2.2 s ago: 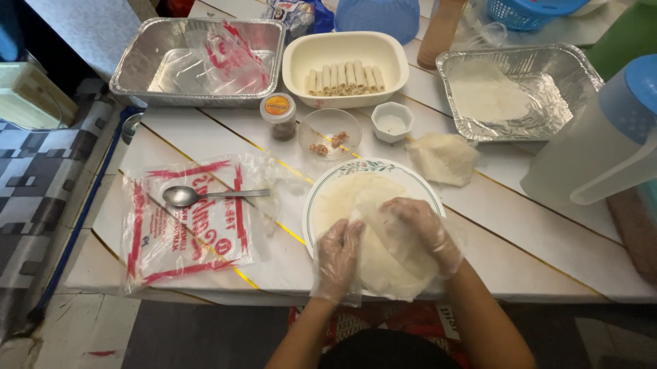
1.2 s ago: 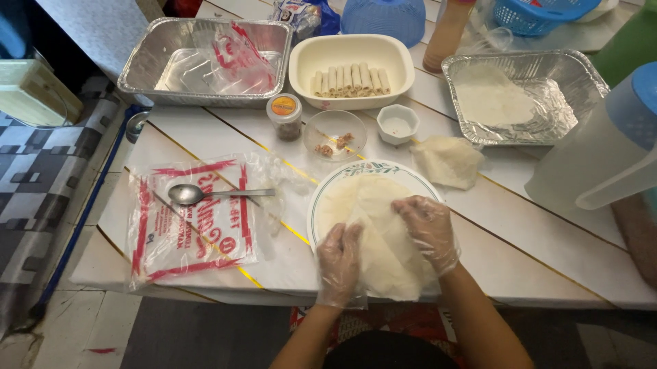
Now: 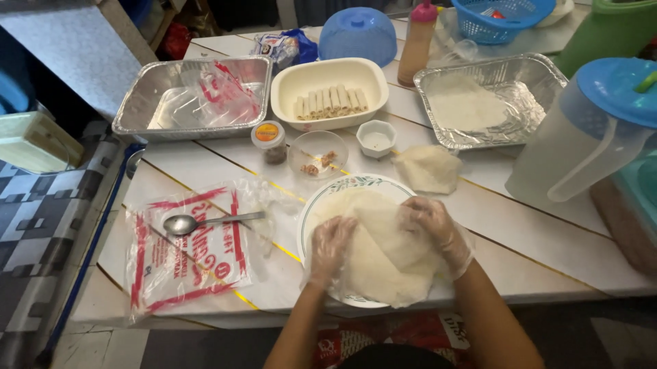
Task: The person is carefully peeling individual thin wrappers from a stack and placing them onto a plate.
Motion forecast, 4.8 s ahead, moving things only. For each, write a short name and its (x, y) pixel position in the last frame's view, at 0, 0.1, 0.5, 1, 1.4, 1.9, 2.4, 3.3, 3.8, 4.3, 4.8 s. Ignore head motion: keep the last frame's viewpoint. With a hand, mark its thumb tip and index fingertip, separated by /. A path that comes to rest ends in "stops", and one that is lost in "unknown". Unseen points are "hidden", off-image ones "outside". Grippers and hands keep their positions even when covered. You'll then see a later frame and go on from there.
thin stack of round wrappers: (376, 260) (376, 262) (374, 264) (381, 275) (377, 272) (381, 266) (380, 271) (380, 269) (382, 271) (372, 263) (351, 241)
single thin round wrapper: (396, 232) (397, 235) (384, 247) (390, 265) (388, 259) (390, 252) (388, 255) (391, 250) (393, 253) (385, 227) (379, 209)
left hand: (347, 232)/(353, 218) (353, 232)/(352, 225) (345, 231)/(346, 250) (346, 238)/(352, 242) (340, 233)/(336, 246) (360, 226)/(362, 234) (356, 235)/(363, 247) (361, 221)/(364, 231) (361, 233)/(360, 259) (340, 226)/(339, 258) (306, 230)/(321, 227)
right hand: (404, 212)/(397, 208) (399, 207)/(388, 205) (371, 222)/(371, 219) (371, 221)/(375, 225) (375, 224)/(373, 228) (375, 243)/(382, 219) (386, 229)/(385, 223) (384, 234)/(392, 218) (392, 219)/(392, 222) (398, 208)/(398, 197) (399, 206)/(397, 203)

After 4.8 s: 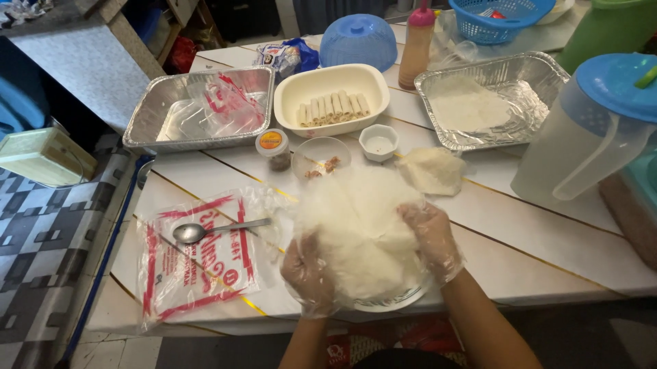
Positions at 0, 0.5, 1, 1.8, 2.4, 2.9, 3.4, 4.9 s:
thin stack of round wrappers: (351, 246) (338, 238) (332, 242) (330, 238) (345, 250) (347, 246) (348, 241) (369, 236)
single thin round wrapper: (380, 213) (395, 203) (411, 201) (436, 190) (460, 87) (473, 97) (458, 102) (458, 102)
left hand: (305, 235)/(321, 233) (290, 235)/(310, 245) (286, 236)/(295, 234) (276, 229)/(289, 241) (295, 236)/(301, 234) unknown
right hand: (399, 209)/(397, 207) (418, 201)/(418, 200) (434, 197)/(434, 193) (477, 180)/(483, 179) (478, 31)/(483, 45) (502, 62)/(501, 61) (440, 73)/(447, 64) (364, 289)/(356, 259)

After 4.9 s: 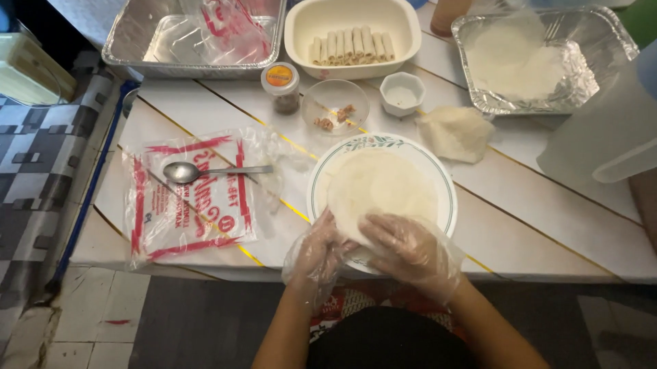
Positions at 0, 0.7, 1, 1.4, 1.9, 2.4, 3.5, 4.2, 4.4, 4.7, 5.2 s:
thin stack of round wrappers: (380, 200) (381, 195) (381, 195) (381, 196) (378, 206) (369, 211) (378, 210) (383, 218) (382, 217) (383, 219) (386, 224)
left hand: (338, 246)/(337, 202) (360, 256)/(372, 243) (371, 237)/(365, 242) (363, 232)/(359, 250) (364, 236)/(362, 262) (340, 239)/(341, 250) (359, 224)/(355, 224) (356, 239)/(360, 255) (356, 233)/(356, 242) (355, 226)/(353, 251) (351, 236)/(355, 252)
right hand: (367, 254)/(365, 223) (374, 242)/(371, 231) (374, 242)/(373, 232) (381, 232)/(378, 229) (379, 232)/(378, 225) (407, 213)/(400, 210) (370, 233)/(372, 234) (384, 215)/(381, 217) (381, 227)/(381, 228) (382, 225)/(383, 217) (382, 225)/(377, 221)

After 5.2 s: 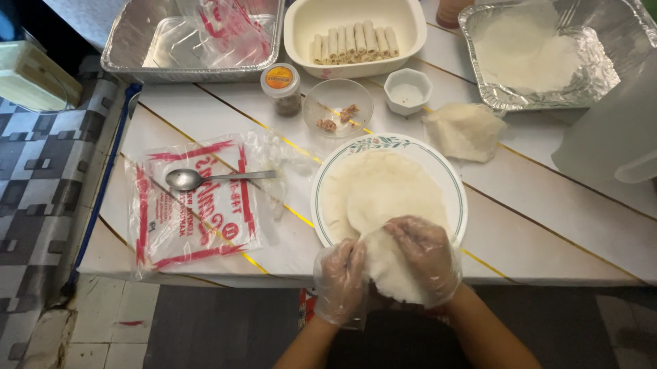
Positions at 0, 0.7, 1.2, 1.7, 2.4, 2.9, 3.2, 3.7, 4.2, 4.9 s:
single thin round wrapper: hidden hidden hidden hidden hidden hidden hidden (406, 231) (415, 203) (407, 218)
left hand: (357, 243)/(362, 259) (360, 251)/(364, 239) (363, 238)/(356, 225) (371, 253)/(369, 236) (374, 226)/(374, 237) (354, 247)/(373, 222) (375, 225)/(373, 245) (374, 214)/(369, 228) (345, 208)/(334, 201) (360, 218)/(372, 206)
right hand: (389, 230)/(383, 226) (376, 243)/(371, 237) (376, 234)/(371, 232) (394, 217)/(396, 214) (421, 197)/(418, 196) (389, 234)/(384, 228) (392, 231)/(390, 224) (405, 223)/(400, 217) (443, 191)/(440, 192) (412, 208)/(402, 181)

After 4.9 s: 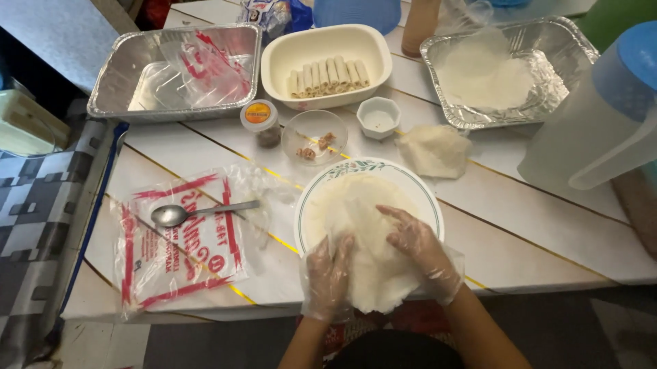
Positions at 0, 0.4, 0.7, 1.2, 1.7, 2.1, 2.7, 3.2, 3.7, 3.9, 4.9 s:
thin stack of round wrappers: (374, 258) (366, 247) (368, 249) (352, 245) (354, 244) (350, 238) (346, 241) (341, 242) (319, 240) (332, 243) hidden
single thin round wrapper: (384, 244) (383, 235) (383, 225) (399, 208) (413, 213) (421, 202) (429, 200) (439, 200) (507, 194) (469, 186) (479, 73)
left hand: (341, 246)/(351, 234) (349, 237)/(351, 234) (342, 239)/(341, 234) (328, 237)/(324, 233) (321, 233)/(323, 237) (318, 238)/(307, 232) (310, 233)/(311, 228) (303, 237)/(303, 235) (280, 237)/(279, 225) (291, 234)/(294, 225) unknown
right hand: (385, 235)/(377, 208) (393, 242)/(387, 217) (403, 231)/(408, 224) (436, 205)/(435, 213) (457, 199)/(456, 207) (477, 194)/(473, 204) (490, 186)/(490, 198) (503, 186)/(506, 188) (538, 177)/(535, 182) (480, 133)/(481, 152) (459, 41)/(470, 42)

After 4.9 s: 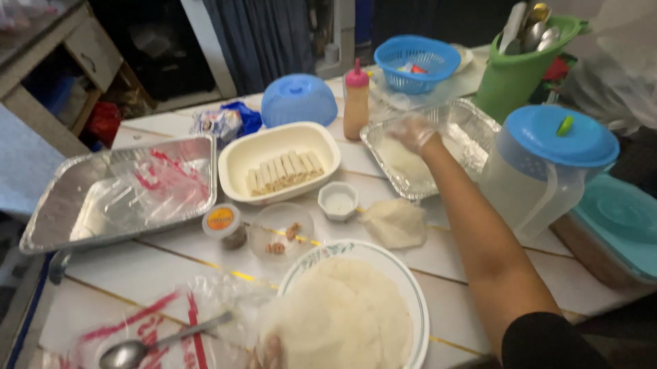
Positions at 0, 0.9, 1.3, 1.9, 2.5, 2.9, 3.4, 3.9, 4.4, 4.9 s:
thin stack of round wrappers: hidden (358, 326) (354, 336) (369, 338) (358, 354) (346, 325) (348, 321) stops
single thin round wrapper: (409, 154) (414, 168) stops
right hand: (385, 132)/(394, 130) (386, 278)/(383, 272) outside/(354, 335) (382, 334)/(384, 327) (376, 326)/(378, 308) (376, 334)/(368, 325) outside outside outside/(353, 360) outside/(351, 359)

